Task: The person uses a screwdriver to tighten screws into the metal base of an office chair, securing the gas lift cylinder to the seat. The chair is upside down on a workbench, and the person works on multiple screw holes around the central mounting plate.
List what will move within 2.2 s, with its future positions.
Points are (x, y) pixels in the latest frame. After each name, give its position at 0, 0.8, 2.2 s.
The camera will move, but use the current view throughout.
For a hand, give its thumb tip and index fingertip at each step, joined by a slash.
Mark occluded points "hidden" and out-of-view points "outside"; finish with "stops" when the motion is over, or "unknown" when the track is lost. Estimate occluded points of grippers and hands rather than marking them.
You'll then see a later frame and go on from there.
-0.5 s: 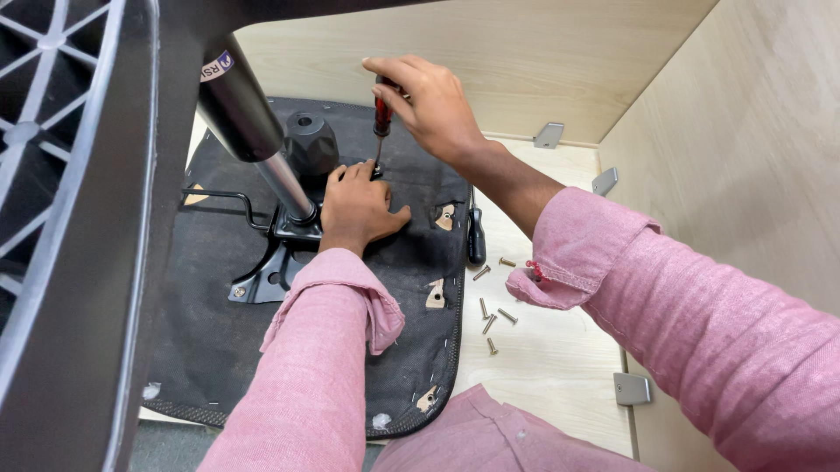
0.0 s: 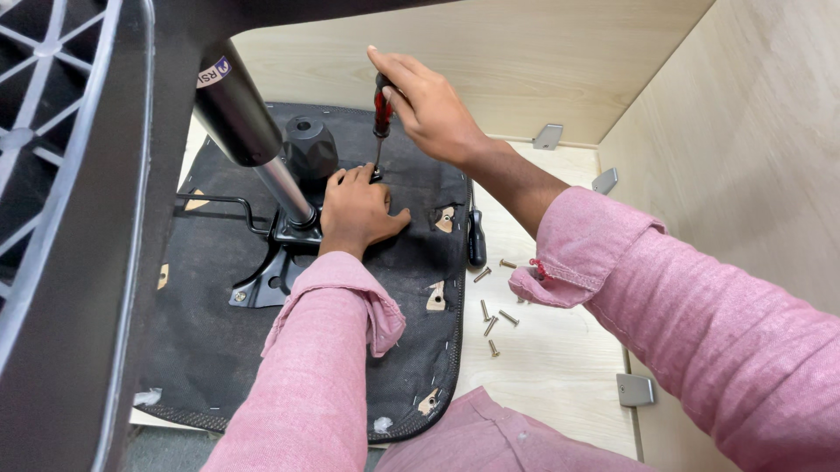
right hand: (386, 88)/(367, 45) (385, 87)/(389, 67) (384, 86)/(367, 41)

